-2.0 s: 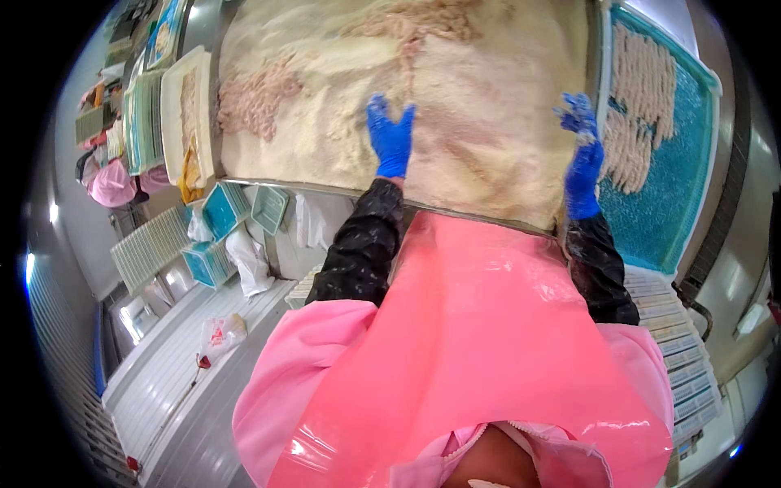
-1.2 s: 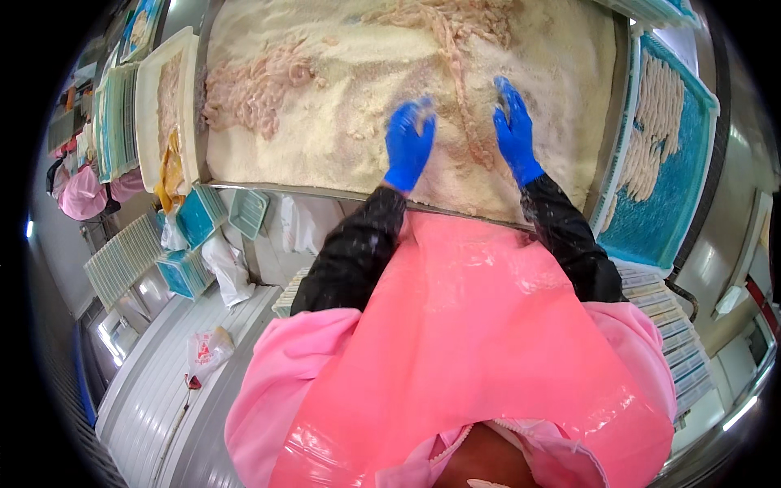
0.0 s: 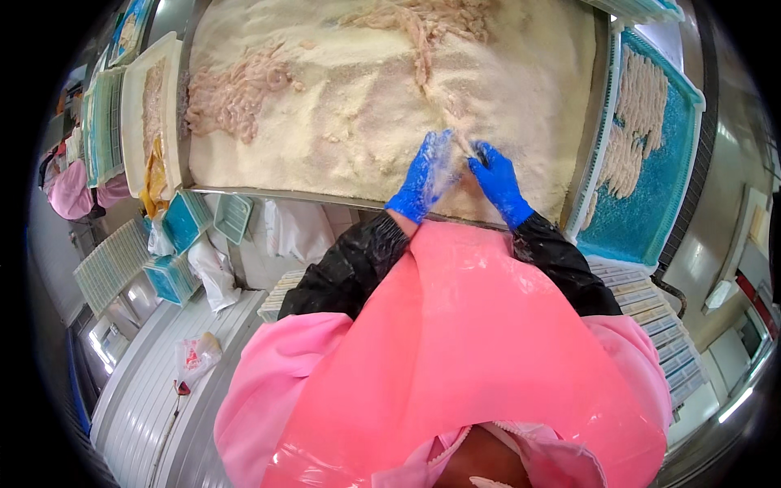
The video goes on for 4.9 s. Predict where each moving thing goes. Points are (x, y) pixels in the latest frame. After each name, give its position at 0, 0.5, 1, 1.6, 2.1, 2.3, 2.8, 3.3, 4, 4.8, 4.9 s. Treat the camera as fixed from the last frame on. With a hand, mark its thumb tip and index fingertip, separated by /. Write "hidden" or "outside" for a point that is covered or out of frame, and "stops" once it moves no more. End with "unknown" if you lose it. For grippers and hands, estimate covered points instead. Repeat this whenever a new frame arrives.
floured chicken strip: (456, 128) (429, 118) (467, 131) (675, 186) (665, 115) stops
short chicken piece: hidden hidden hidden hidden hidden hidden hidden hidden (444, 43) (446, 73) (449, 98)
left hand: (434, 138)/(452, 132) (410, 93)/(426, 85) (376, 110)/(405, 97) (378, 109)/(402, 105) (377, 110)/(397, 107) (377, 108)/(397, 105) (386, 111)/(397, 106) (408, 119)/(413, 112) (417, 129)/(427, 122) stops
right hand: (470, 159)/(473, 143) (429, 121)/(425, 97) (488, 162)/(497, 144) (683, 183)/(670, 171) (657, 128)/(659, 132) (672, 102)/(670, 98) (649, 153)/(653, 155) (513, 94)/(520, 69) (443, 53)/(452, 48) (463, 101)/(467, 95) (465, 122)/(474, 116)

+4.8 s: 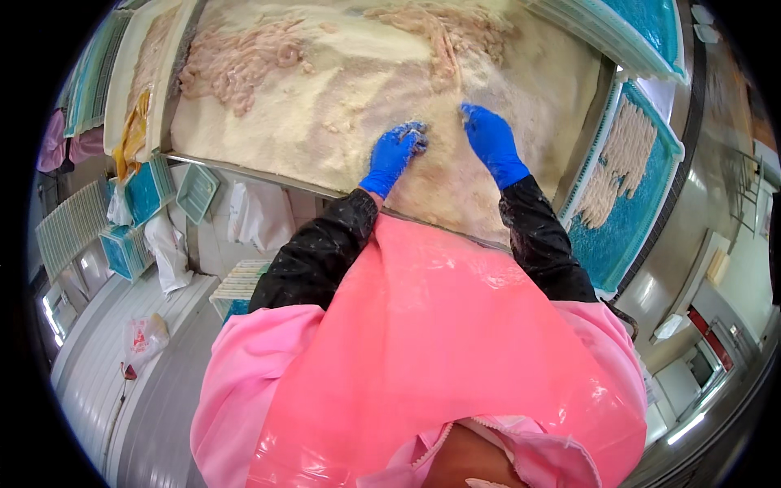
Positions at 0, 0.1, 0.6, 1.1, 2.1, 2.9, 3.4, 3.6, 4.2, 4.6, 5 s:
short chicken piece: (461, 88) (457, 112) (399, 105) stops
floured chicken strip: hidden hidden hidden hidden (448, 56) (466, 126) (471, 137) (466, 165) (490, 157) (643, 187) (642, 160)
left hand: (417, 135)/(424, 129) (415, 133)/(422, 128) (402, 138)/(407, 124) (349, 106)/(343, 94) (337, 112)/(319, 87) (437, 160)/(443, 141) (473, 128)/(478, 119) (447, 145)/(459, 139) (469, 152)/(489, 160) (451, 138)/(465, 155) (441, 134)/(457, 153)
right hand: (465, 117)/(469, 112) (463, 137)/(471, 132) (478, 154)/(487, 143) (426, 114)/(430, 96) (444, 75)/(455, 63) (482, 170)/(485, 163) (482, 135)/(494, 113) (484, 163)/(501, 139) (493, 167)/(491, 160) (648, 192)/(643, 189) (643, 160)/(644, 161)

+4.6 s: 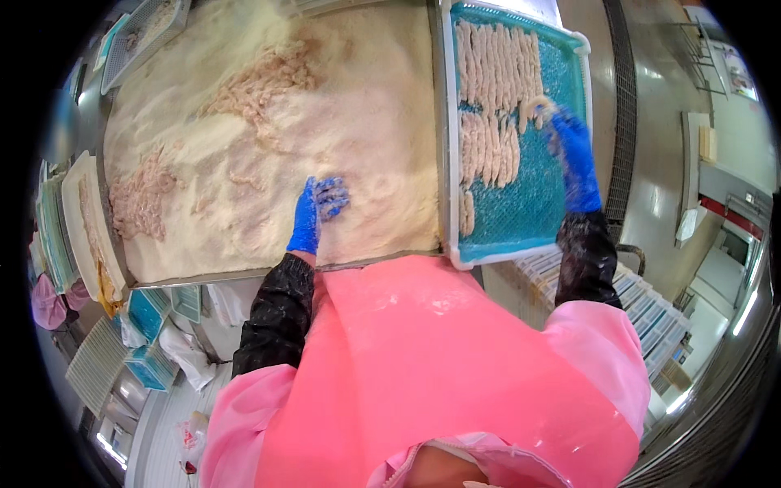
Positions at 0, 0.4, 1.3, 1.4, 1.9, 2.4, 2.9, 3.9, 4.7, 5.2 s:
short chicken piece: (245, 181) (245, 181) (245, 181) (245, 181) (245, 181) (245, 181) (245, 181) (245, 216) (277, 198) (298, 190)
floured chicken strip: (533, 109) (542, 77) stops
floured chicken strip: hidden hidden (286, 137) (286, 137) (315, 158) (318, 180) (320, 192) (228, 214) (258, 198) (282, 186)
left hand: (311, 177)/(338, 182) (305, 177)/(333, 183) (310, 198)/(320, 200) (309, 198)/(319, 203) (312, 195)/(322, 196) (298, 173)/(304, 156) (291, 180)/(319, 164) (220, 220)/(221, 198) (251, 196)/(253, 167) (269, 178)/(282, 148)
right hand: (546, 110)/(540, 110) (545, 77)/(550, 77) (320, 153)/(319, 133) (309, 156)/(308, 135) (332, 169)/(333, 159) (324, 181)/(318, 158) (344, 165)/(336, 144) (251, 174)/(247, 162) (285, 216)/(277, 202) (306, 202)/(306, 186)

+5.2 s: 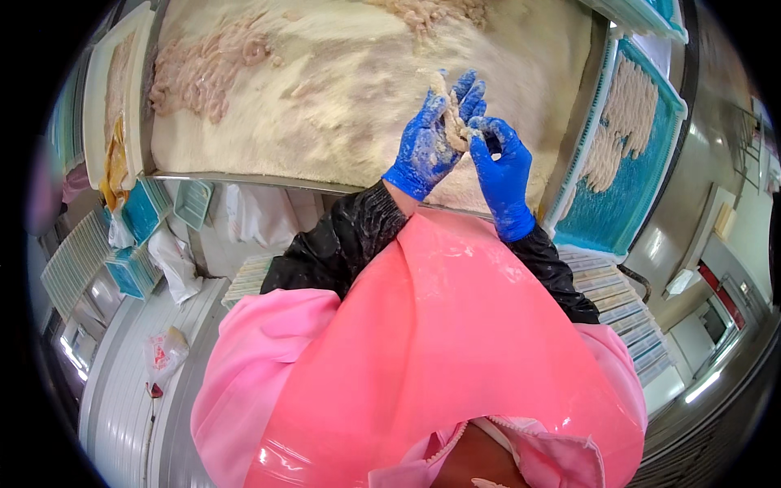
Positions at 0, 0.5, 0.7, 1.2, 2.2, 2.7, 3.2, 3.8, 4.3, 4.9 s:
short chicken piece: (453, 120) (478, 127) (477, 128) hidden hidden hidden hidden hidden hidden hidden
floured chicken strip: (448, 109) (475, 117) (475, 117) (508, 127) (570, 200) stops
floured chicken strip: hidden hidden hidden hidden hidden hidden (431, 18) (434, 71) (438, 86) (447, 121)
left hand: (439, 95)/(452, 71) (468, 101)/(480, 76) (479, 108)/(482, 76) (495, 113)/(499, 88) (531, 149)/(524, 113) (418, 144)/(434, 123) (412, 128)/(419, 115) (404, 122)/(410, 105) (420, 75)/(424, 64) (421, 107)/(448, 108)
right hand: (472, 137)/(478, 122) (490, 156)/(495, 137) (506, 152)/(515, 131) (534, 146)/(526, 97) (591, 208)/(580, 182) (486, 94)/(493, 73) (429, 25)/(435, 16) (452, 113)/(455, 98) (446, 94)/(454, 68) (456, 123)/(460, 111)

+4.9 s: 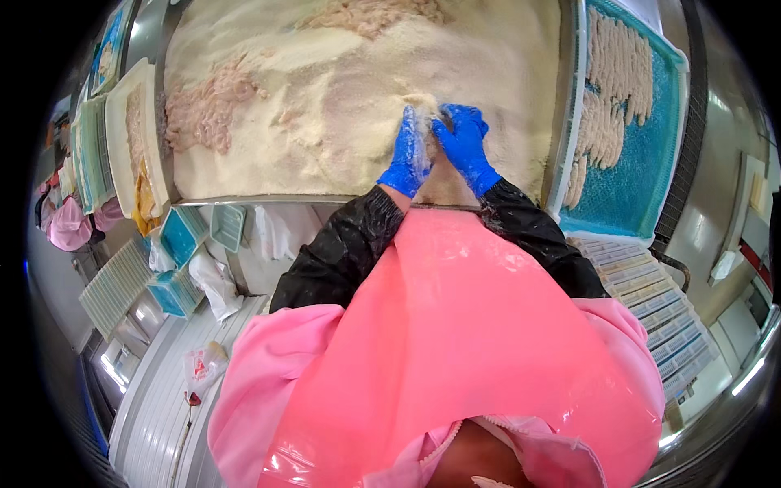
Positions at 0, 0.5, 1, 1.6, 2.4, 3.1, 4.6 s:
floured chicken strip: (427, 120) (635, 135) (613, 154) (613, 144) (644, 84) (653, 91) (653, 91)
left hand: (403, 111)/(430, 107) (404, 108)/(429, 114) (397, 109)/(423, 116) (395, 110)/(416, 117) (394, 110)/(416, 116) (427, 116)/(433, 117) (418, 69)/(430, 58)
right hand: (439, 121)/(443, 108) (636, 144)/(633, 134) (619, 160)/(620, 155) (611, 169)/(616, 166) (655, 98)/(657, 99) (517, 46)/(512, 28) (433, 97)/(436, 73)

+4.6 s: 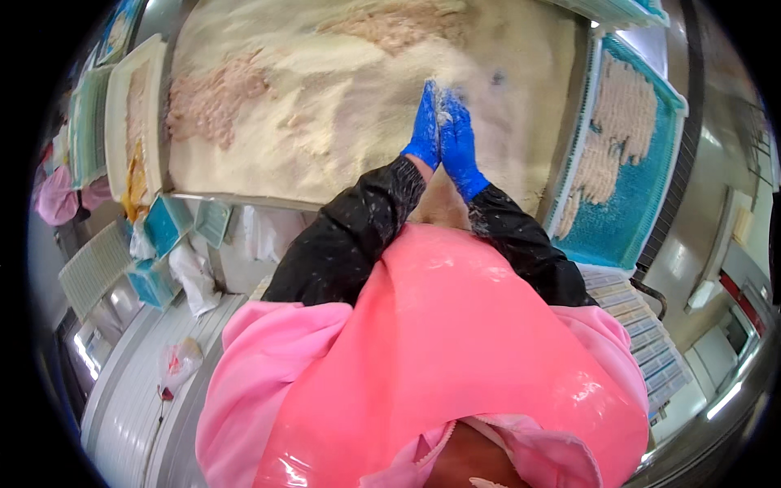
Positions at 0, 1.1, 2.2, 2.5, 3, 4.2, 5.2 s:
floured chicken strip: (442, 112) (313, 138) (520, 143) (597, 161) (616, 182) stops
floured chicken strip: hidden hidden hidden hidden hidden (424, 47) (424, 137)
left hand: (430, 91)/(442, 82) (279, 133)/(290, 109) (507, 149)/(507, 127) (610, 187)/(610, 149) (499, 149)/(478, 115) (383, 154)/(386, 140) (407, 124)/(429, 112)
right hand: (442, 121)/(447, 98) (345, 150)/(346, 133) (554, 176)/(556, 134) (614, 189)/(614, 164) (623, 187)/(616, 173) (427, 55)/(431, 46) (424, 134)/(435, 108)

